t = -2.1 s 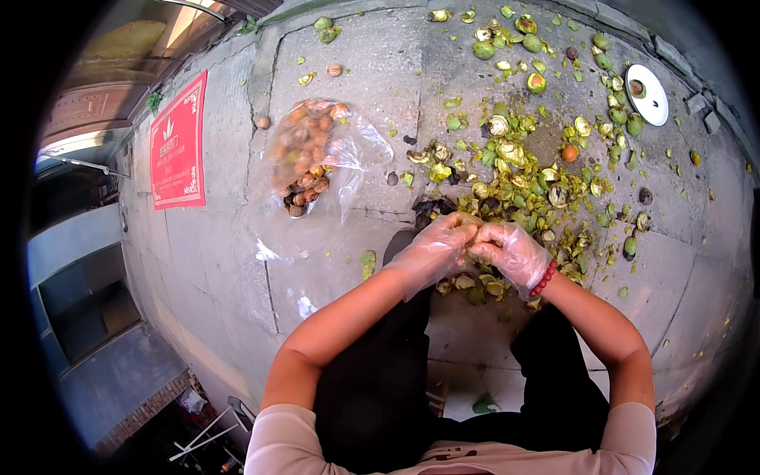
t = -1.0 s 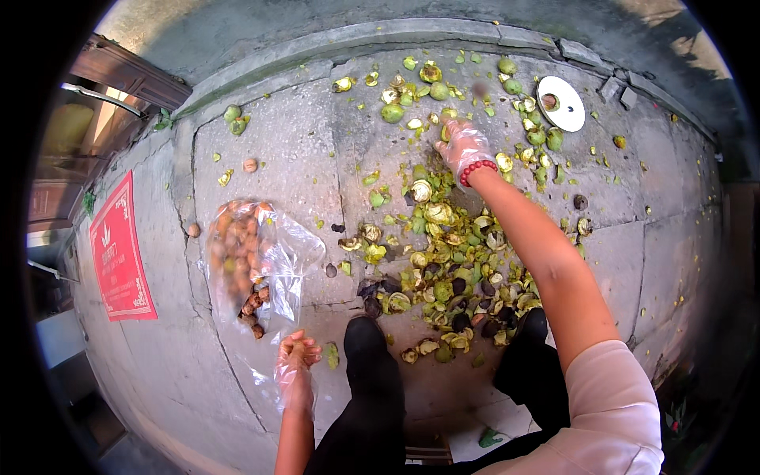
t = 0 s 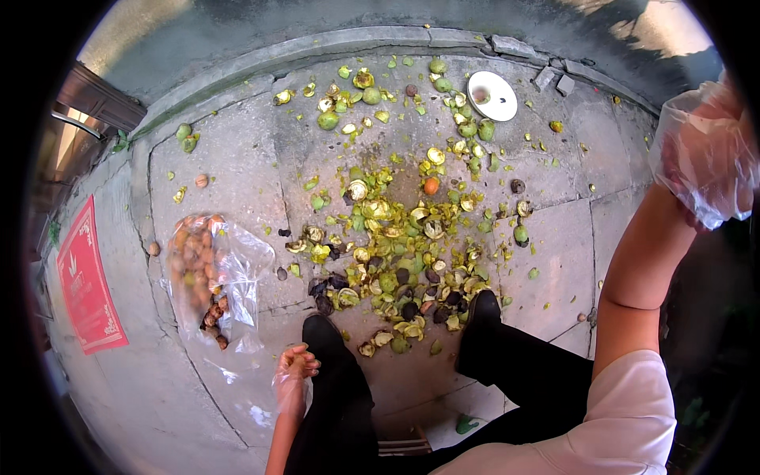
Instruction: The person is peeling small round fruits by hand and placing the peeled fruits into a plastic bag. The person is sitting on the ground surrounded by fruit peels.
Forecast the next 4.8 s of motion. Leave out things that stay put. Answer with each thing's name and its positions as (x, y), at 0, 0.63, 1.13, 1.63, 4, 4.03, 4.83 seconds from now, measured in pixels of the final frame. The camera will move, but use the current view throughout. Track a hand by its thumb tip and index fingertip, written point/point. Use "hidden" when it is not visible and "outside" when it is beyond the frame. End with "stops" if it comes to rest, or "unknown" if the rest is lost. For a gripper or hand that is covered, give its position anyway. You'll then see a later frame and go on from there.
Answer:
green walnut with split husk: hidden hidden (353, 292) hidden (354, 101) (354, 101) (351, 145)
left hand: (300, 354)/(302, 347) (309, 330)/(303, 319) (327, 326)/(329, 318) (313, 345)/(315, 340) (305, 339)/(306, 333) (306, 340)/(307, 333) (296, 344)/(299, 338)

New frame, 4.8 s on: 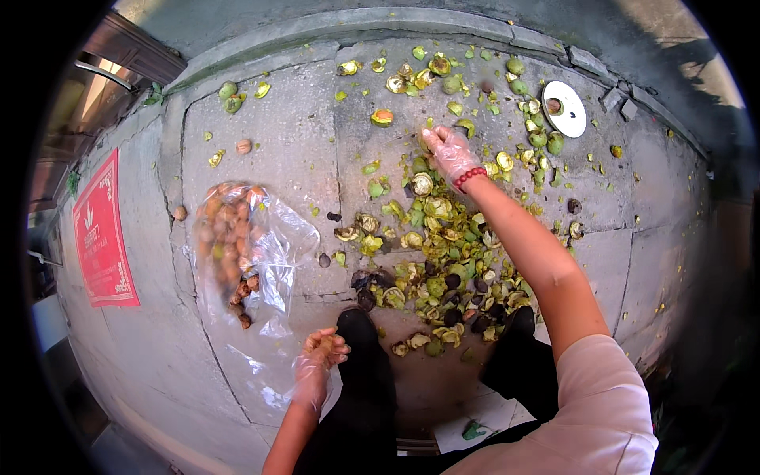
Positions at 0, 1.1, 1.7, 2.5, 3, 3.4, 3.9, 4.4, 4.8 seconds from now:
green walnut with split husk: (430, 134) (343, 290) (366, 285) (380, 275) (259, 311) stops
green walnut with cracked husk: (382, 118) (382, 118) (382, 118) (382, 118) (382, 118) (382, 118) (471, 124) (516, 65) (516, 65)
left hand: (329, 335)/(332, 329) (350, 294)/(347, 282) (359, 292)/(356, 285) (373, 307)/(361, 292) (312, 325)/(295, 308) (317, 343)/(316, 330) (338, 325)/(341, 315) (355, 329)/(357, 321) (360, 330)/(363, 324)
right hand: (430, 129)/(425, 142) (351, 275)/(348, 275) (377, 244)/(362, 273) (385, 252)/(381, 262) (306, 274)/(302, 252) (396, 115)/(395, 101) (464, 115)/(457, 114) (492, 219)/(501, 199) (515, 187)/(520, 173)

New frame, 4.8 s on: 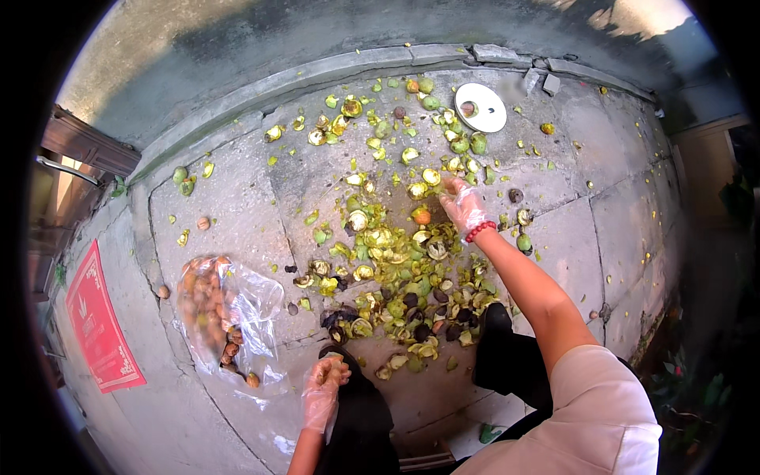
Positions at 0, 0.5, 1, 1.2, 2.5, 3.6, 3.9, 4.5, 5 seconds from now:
green walnut with cracked husk: (412, 85) (412, 85) (410, 84) (413, 89) (433, 119) stops
large green walnut: (426, 85) (426, 85) (426, 85) (426, 85) (325, 289) (355, 412) (401, 392) (420, 332) (418, 323)
left hand: (334, 365)/(337, 360) (321, 370)/(323, 365) (295, 394)/(300, 392) (308, 385)/(313, 384) (300, 346)/(327, 340) (339, 396)/(354, 362) (384, 381)/(403, 365) (429, 344)/(407, 302) (425, 333)/(402, 302)
right hand: (442, 198)/(444, 184) (433, 154)/(435, 141) (410, 93)/(411, 82) (392, 120)/(392, 116) (323, 285)/(318, 281) (367, 431)/(344, 373) (409, 392)/(389, 359) (414, 361)/(406, 323) (414, 344)/(411, 304)

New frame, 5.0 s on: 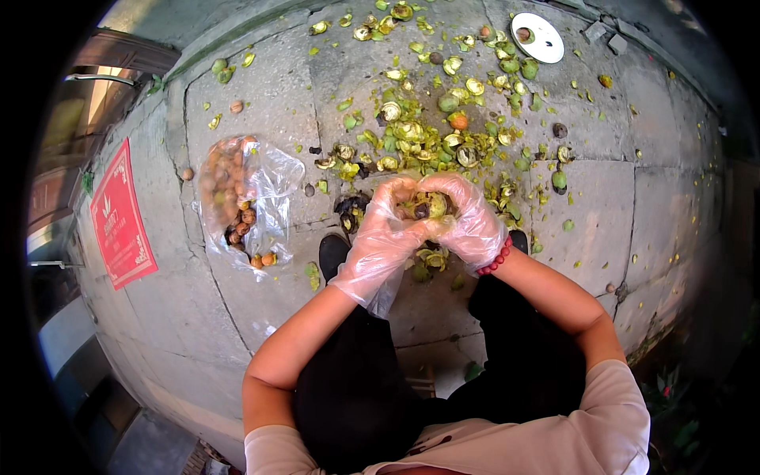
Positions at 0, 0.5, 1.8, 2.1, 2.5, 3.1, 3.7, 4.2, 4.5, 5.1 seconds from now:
large green walnut: (427, 207) (409, 205) (404, 217) (405, 218) (408, 215) (409, 219) (413, 225) (405, 224) (401, 226) (398, 229)
left hand: (433, 223)/(418, 187) (417, 219)/(400, 187) (410, 232)/(395, 186) (404, 231)/(403, 201) (404, 237)/(407, 197) (403, 213)/(416, 201) (409, 216)/(421, 225) (396, 213)/(406, 229) (397, 231)/(411, 216) (403, 228)/(404, 220)
right hand: (419, 231)/(425, 187) (420, 216)/(421, 189) (414, 225)/(400, 206) (412, 224)/(400, 205) (435, 192)/(426, 185) (413, 226)/(405, 201) (413, 237)/(404, 207) (413, 224)/(400, 204) (409, 242)/(391, 217) (429, 222)/(418, 202)

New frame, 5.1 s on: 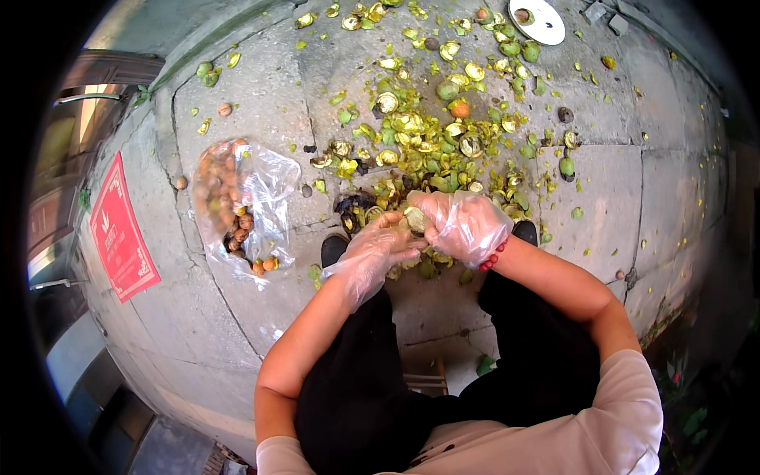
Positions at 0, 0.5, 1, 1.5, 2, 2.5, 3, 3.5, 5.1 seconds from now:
round green walnut: (448, 90) (448, 90) (448, 90) (444, 101) (337, 105) (232, 128) stops
large green walnut: (401, 228) (249, 234) hidden hidden hidden hidden hidden hidden hidden
left hand: (406, 227)/(407, 217) (239, 229)/(245, 219) (194, 246)/(191, 249) (230, 230)/(225, 219) (275, 248)/(272, 235) (309, 228)/(310, 218) (313, 248)/(310, 236) (290, 252)/(294, 244) (355, 249)/(361, 240)
right hand: (433, 219)/(420, 198) (464, 157)/(460, 149) (457, 116)/(443, 98) (441, 113)/(445, 93) unknown

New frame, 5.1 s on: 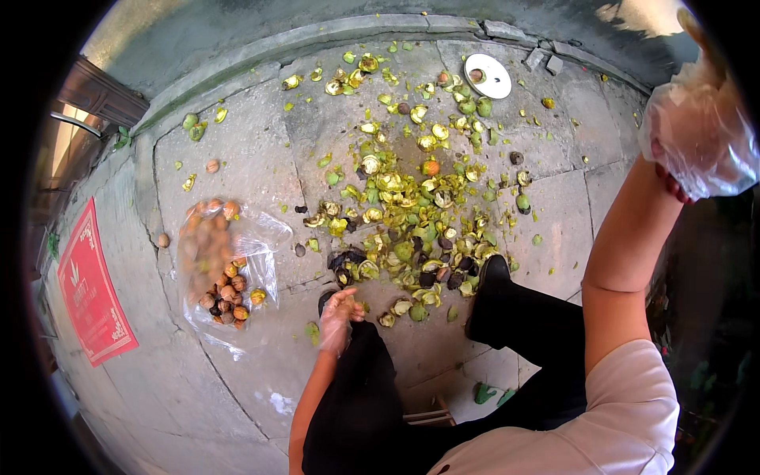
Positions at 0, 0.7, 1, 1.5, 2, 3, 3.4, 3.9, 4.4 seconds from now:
round green walnut: (227, 181) (227, 181) (374, 141) (368, 116) (362, 93) (339, 235) (327, 268) (328, 272) (334, 259)
left hand: (350, 301)/(353, 292) (351, 304)/(354, 295) (347, 316)/(351, 305) (341, 319)/(343, 310) (352, 305)/(355, 299) (336, 257)/(343, 253) (326, 269)/(334, 264) (320, 271)/(338, 274) (334, 267)/(335, 261)
right hand: (654, 106)/(644, 59) (407, 152)/(406, 125) (377, 152)/(377, 138) (521, 8)/outside (441, 165)/(442, 145) (336, 236)/(333, 233) (332, 259)/(323, 256) (338, 267)/(327, 256) (339, 238)/(327, 252)

